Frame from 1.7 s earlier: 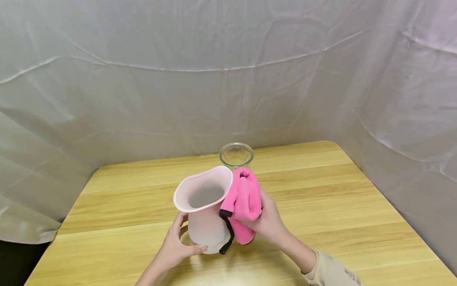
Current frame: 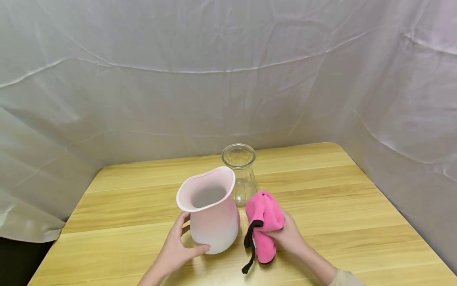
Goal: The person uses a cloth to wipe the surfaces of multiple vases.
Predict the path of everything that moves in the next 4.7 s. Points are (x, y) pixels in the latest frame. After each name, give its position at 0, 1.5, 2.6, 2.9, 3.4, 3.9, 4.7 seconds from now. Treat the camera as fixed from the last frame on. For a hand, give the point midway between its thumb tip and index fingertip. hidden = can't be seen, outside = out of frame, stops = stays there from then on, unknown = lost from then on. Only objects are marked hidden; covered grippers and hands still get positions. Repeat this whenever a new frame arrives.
pink cloth with black trim: (264, 222) (277, 228) (273, 229) (268, 227) (255, 233) (254, 224) (250, 205)
left hand: (205, 226) (203, 220) (197, 218) (199, 225) stops
right hand: (264, 216) (278, 221) (273, 221) (267, 220) (253, 225) (252, 222) (249, 202)

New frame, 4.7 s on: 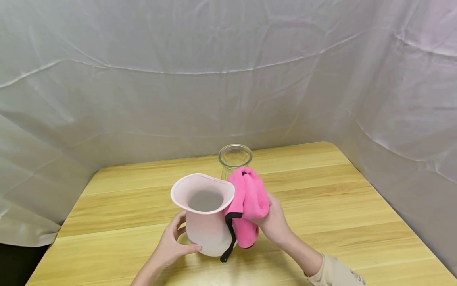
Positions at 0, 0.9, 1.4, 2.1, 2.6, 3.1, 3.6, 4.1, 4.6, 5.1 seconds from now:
pink cloth with black trim: (247, 204) (245, 214) (250, 227) (251, 233) (252, 228) (250, 216) (246, 205) (244, 202) (244, 204) (249, 216)
right hand: (246, 202) (241, 211) (245, 224) (246, 228) (248, 225) (248, 214) (244, 203) (239, 201) (236, 201) (243, 210)

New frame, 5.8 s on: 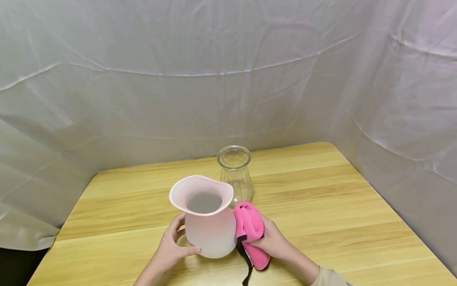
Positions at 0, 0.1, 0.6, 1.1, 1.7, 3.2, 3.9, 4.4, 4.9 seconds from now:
pink cloth with black trim: (250, 232) (250, 232) (256, 228) (261, 227) (262, 227) (263, 233) (263, 233) (254, 228) (250, 230)
left hand: (198, 230) (198, 229) (197, 228) (198, 226) (204, 227) (203, 222) (199, 227) (200, 230) (200, 231)
right hand: (243, 224) (243, 225) (253, 220) (259, 219) (261, 221) (261, 225) (261, 223) (253, 220) (247, 225)

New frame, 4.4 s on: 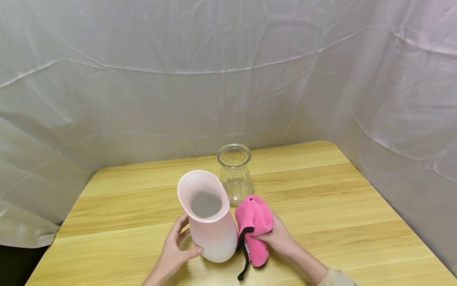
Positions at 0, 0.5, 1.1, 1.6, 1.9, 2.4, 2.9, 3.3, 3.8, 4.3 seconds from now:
pink cloth with black trim: (254, 226) (250, 228) (249, 218) (244, 205) (242, 200) (246, 212) (248, 224) (249, 230) stops
right hand: (253, 218) (247, 224) (247, 216) (242, 205) (239, 201) (242, 210) (244, 218) (245, 223) stops

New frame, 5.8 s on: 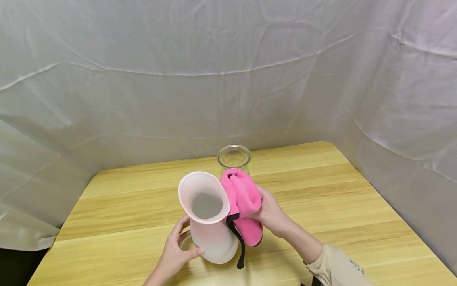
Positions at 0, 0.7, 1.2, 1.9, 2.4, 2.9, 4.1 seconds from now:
pink cloth with black trim: (242, 203) (245, 213) (249, 229) (253, 228) (258, 225) (258, 226) (261, 229)
left hand: (201, 231) (201, 230) (201, 231) (201, 231) (202, 228) (210, 228) (202, 225)
right hand: (237, 202) (240, 209) (244, 223) (249, 221) (256, 218) (256, 220) (259, 223)

